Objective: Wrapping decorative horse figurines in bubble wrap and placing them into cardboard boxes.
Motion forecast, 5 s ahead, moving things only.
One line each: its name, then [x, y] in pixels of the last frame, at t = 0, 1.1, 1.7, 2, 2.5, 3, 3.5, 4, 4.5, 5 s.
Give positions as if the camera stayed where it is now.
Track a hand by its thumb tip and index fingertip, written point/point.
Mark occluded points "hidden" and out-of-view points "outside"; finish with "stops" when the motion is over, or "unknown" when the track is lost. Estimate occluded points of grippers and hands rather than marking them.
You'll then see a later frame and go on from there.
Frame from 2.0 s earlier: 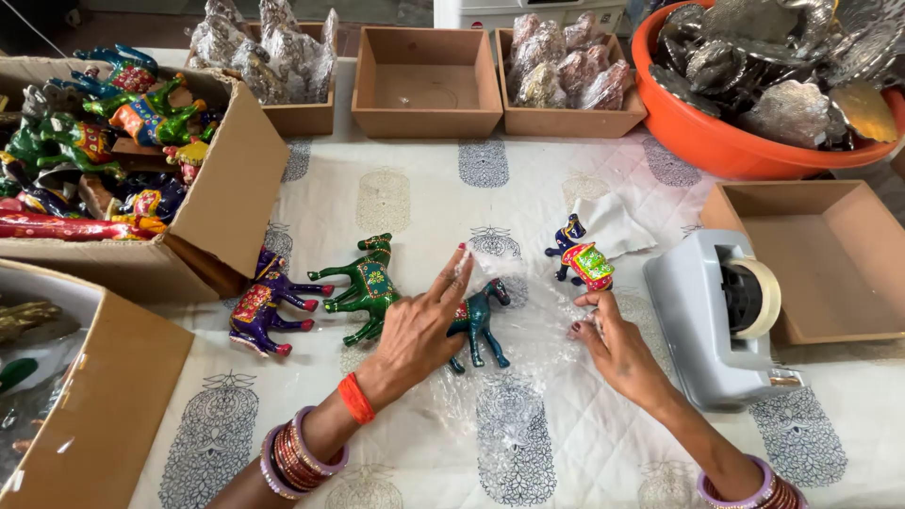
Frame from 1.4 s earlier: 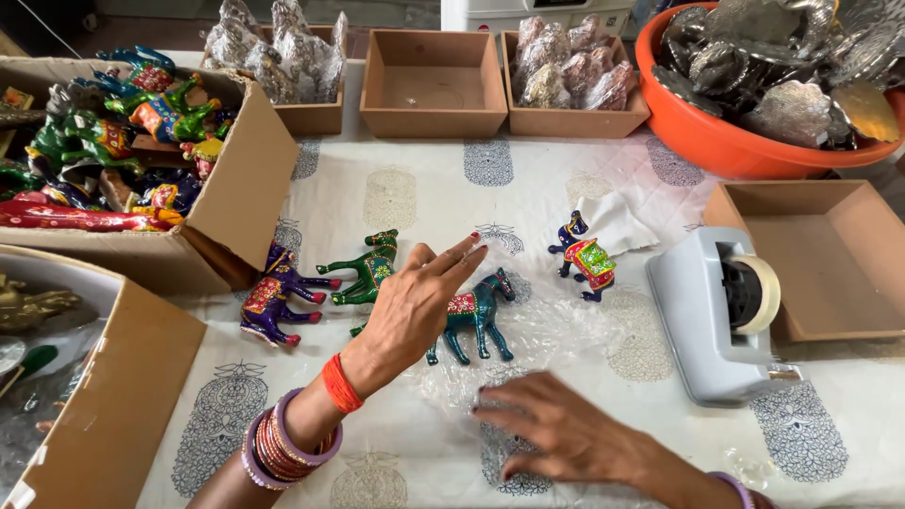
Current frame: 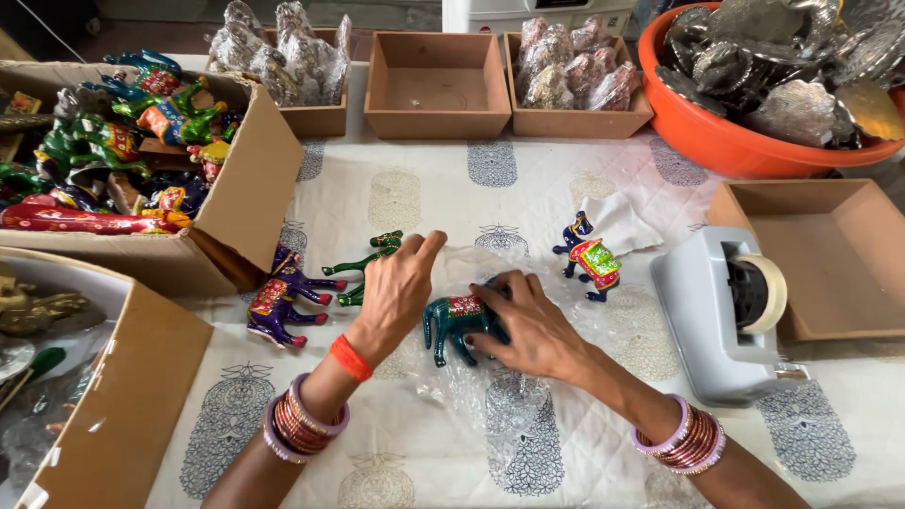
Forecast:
teal horse figurine: [464, 317] [477, 363] [463, 352] [474, 358] [484, 360] [480, 350] [469, 336] [468, 339] [469, 350] [485, 343]
bubble wrap sheet: [502, 346] [483, 329] [499, 333] [512, 340] [513, 333] [516, 340] [521, 340] [505, 357] [525, 374] [522, 386]
left hand: [417, 262]/[436, 239] [427, 252]/[433, 220] [474, 298]/[465, 256] [505, 326]/[508, 296] [494, 361]/[517, 327] [497, 372]/[450, 290] [458, 365]/[458, 306] [455, 368]/[470, 314] [449, 380]/[473, 332] [460, 373]/[496, 324]
right hand: [475, 344]/[478, 290] [504, 371]/[469, 345] [486, 350]/[474, 339] [530, 339]/[510, 314] [545, 363]/[532, 352] [564, 375]/[546, 366] [585, 301]/[599, 259] [542, 371]/[570, 283] [619, 319]/[595, 310] [606, 366]/[603, 324]

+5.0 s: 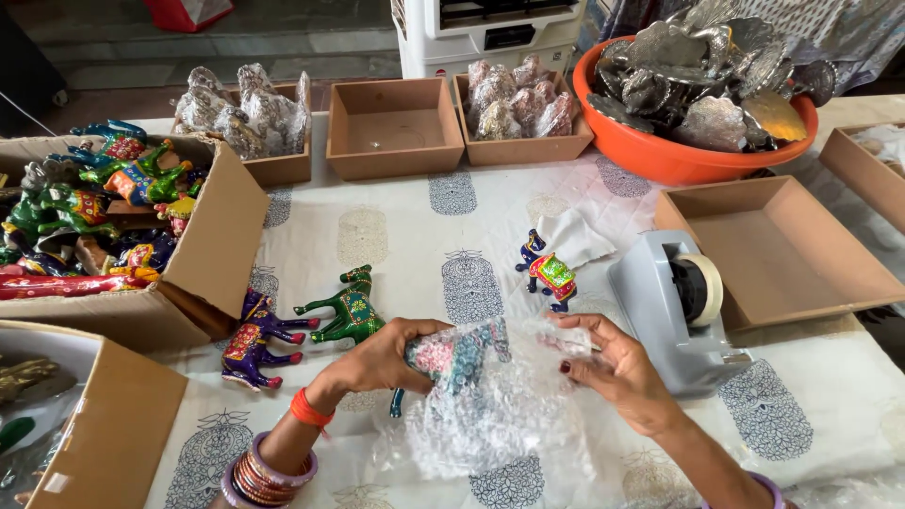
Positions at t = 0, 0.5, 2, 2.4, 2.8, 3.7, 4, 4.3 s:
bubble wrap sheet: [491, 396] [480, 385] [481, 382] [477, 363] [472, 379] [487, 383] stops
left hand: [429, 389]/[461, 339] [442, 381]/[456, 326] [463, 381]/[456, 313] [463, 387]/[453, 310] [469, 409]/[466, 343] [474, 391]/[460, 347] [473, 388]/[461, 339] [471, 384]/[453, 331]
right hand: [566, 367]/[561, 328] [539, 378]/[553, 322] [482, 388]/[491, 342] [498, 366]/[507, 346] [493, 383]/[503, 360] [543, 337]/[540, 325] [550, 337]/[543, 323] [548, 372]/[535, 356]

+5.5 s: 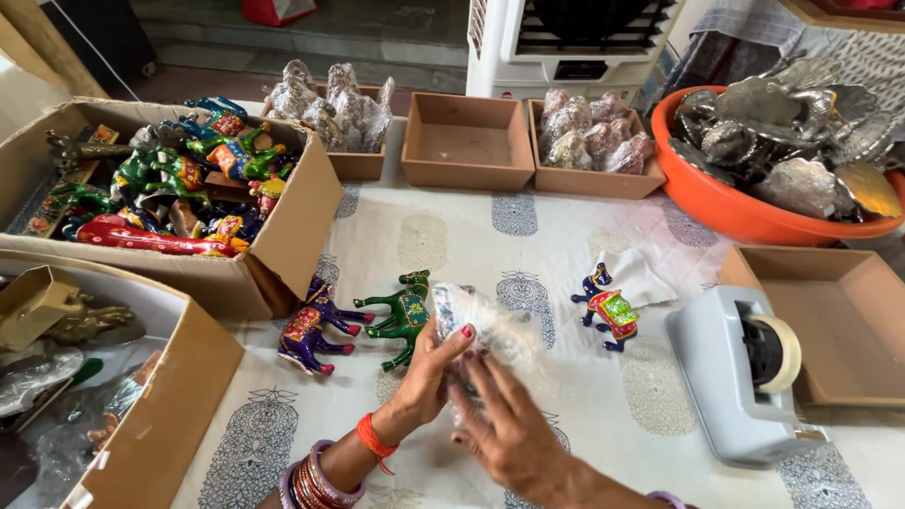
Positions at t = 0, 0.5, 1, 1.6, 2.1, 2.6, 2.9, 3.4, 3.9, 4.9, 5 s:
teal horse figurine: [464, 336] [467, 358] [487, 355] [475, 332] [490, 336] [496, 354] [499, 354] [486, 341] [471, 324] [487, 349] [485, 347]
bubble wrap sheet: [488, 339] [486, 356] [495, 348] [481, 323] [503, 326] [505, 342] [510, 341] [493, 327] [479, 312] [499, 337] [498, 338]
left hand: [469, 330]/[472, 305] [480, 349]/[475, 314] [495, 360]/[467, 301] [468, 326]/[467, 310] [470, 327]/[493, 332] [483, 341]/[511, 350] [482, 340]/[506, 350] [466, 325]/[476, 325] [455, 311]/[452, 297] [485, 336]/[471, 312] [491, 347]/[469, 311]
right hand: [453, 435]/[456, 385] [535, 354]/[564, 297] [516, 363]/[518, 332] [538, 344]/[540, 312] [508, 385]/[512, 361] [511, 392]/[504, 374] [509, 386]/[512, 373] [517, 384]/[523, 393] [523, 378]/[507, 364] [512, 395]/[505, 393] [513, 394]/[507, 389]

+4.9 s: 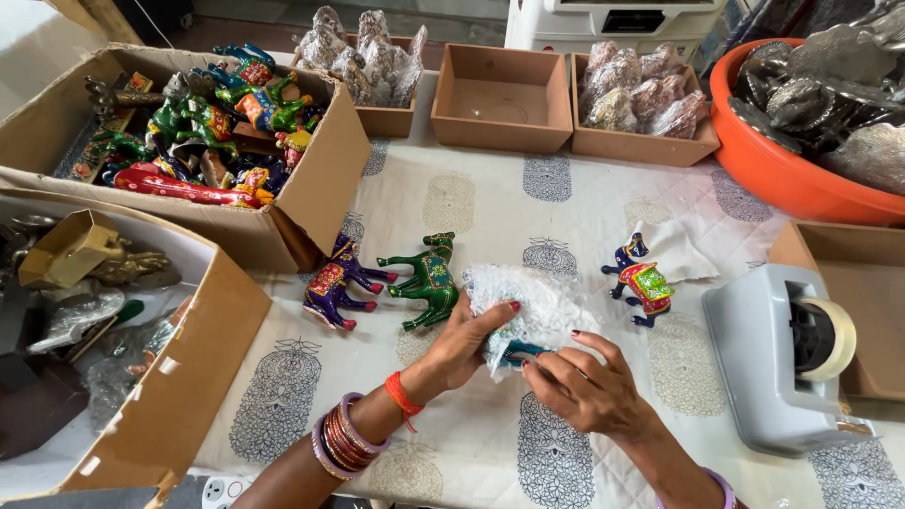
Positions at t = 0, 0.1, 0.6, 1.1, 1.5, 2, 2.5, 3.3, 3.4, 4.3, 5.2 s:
teal horse figurine: [512, 322] [511, 320] [510, 316] [504, 305] [506, 310] [505, 307] [516, 318] [508, 309] [505, 306] stops
bubble wrap sheet: [526, 311] [525, 312] [518, 308] [514, 294] [514, 301] [511, 298] [522, 309] [521, 305] [519, 302] [504, 294] [509, 295]
left hand: [511, 309]/[497, 283] [517, 320]/[495, 282] [521, 345]/[483, 274] [510, 326]/[481, 272] [524, 339]/[482, 275] [532, 350]/[478, 272] [540, 373]/[503, 293] [528, 356]/[496, 281] [526, 353]/[496, 277] [527, 343]/[488, 280] [535, 344]/[491, 284]
right hand: [535, 371]/[529, 369] [536, 370]/[531, 365] [534, 369]/[536, 347] [563, 355]/[552, 350] [550, 363]/[546, 358] [552, 357]/[550, 345] [549, 363]/[555, 348] [596, 325]/[614, 296] [580, 336]/[608, 282] [552, 346]/[556, 330] [518, 389]/[534, 327]

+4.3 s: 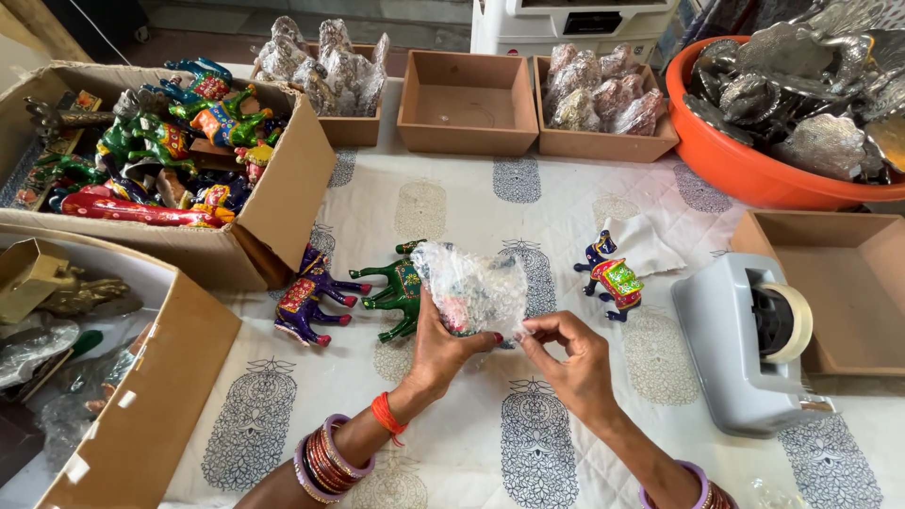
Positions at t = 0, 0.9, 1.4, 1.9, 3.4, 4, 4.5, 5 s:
teal horse figurine: [468, 300] [474, 300] [462, 299] [495, 316] [527, 346] [533, 342] [521, 337] [530, 342]
bubble wrap sheet: [474, 293] [478, 293] [463, 291] [499, 311] [532, 344] [537, 344] [526, 336] [535, 343]
left hand: [498, 339]/[457, 280] [506, 340]/[461, 283] [477, 324]/[454, 286] [499, 366]/[474, 292] [506, 383]/[515, 345] [503, 384]/[519, 342] [497, 380]/[508, 334] [501, 381]/[515, 335]
right hand: [523, 340]/[526, 324] [491, 384]/[502, 322] [517, 352]/[511, 320] [520, 343]/[513, 316] [655, 297]/[645, 276] [841, 408]/[816, 396] [851, 395]/[829, 379] [845, 444]/[832, 454]

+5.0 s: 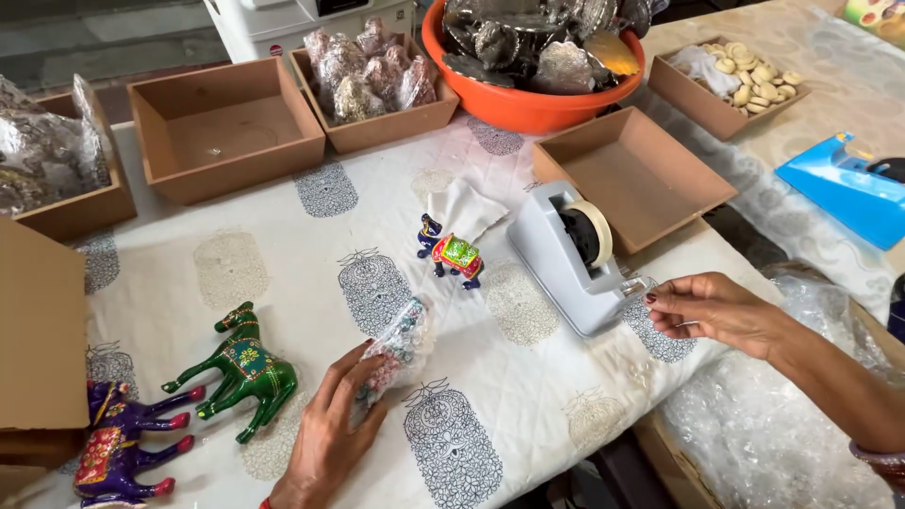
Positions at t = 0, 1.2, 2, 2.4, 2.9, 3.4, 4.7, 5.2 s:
teal horse figurine: [394, 353] [390, 353] [403, 344] [403, 342] [395, 341] [394, 347] [430, 348] [377, 356]
bubble wrap sheet: [399, 352] [394, 351] [408, 342] [408, 341] [400, 340] [398, 347] [433, 348] [382, 345]
piece of clear tape: [639, 286] [617, 361] [423, 319] [415, 325] [395, 340] [390, 343] hidden hidden
left hand: [385, 405]/[376, 357] [388, 406]/[378, 363] [387, 405]/[386, 355] [387, 405]/[386, 356] [382, 406]/[379, 353] [386, 408]/[383, 354] [397, 407]/[415, 371] [392, 401]/[371, 354]
right hand: [656, 302]/[652, 312] [637, 351]/[632, 347] [440, 317]/[417, 330] [428, 320]/[412, 338] [411, 350]/[397, 341] [408, 345]/[391, 335] [434, 340]/[412, 333] [447, 280]/[420, 279]

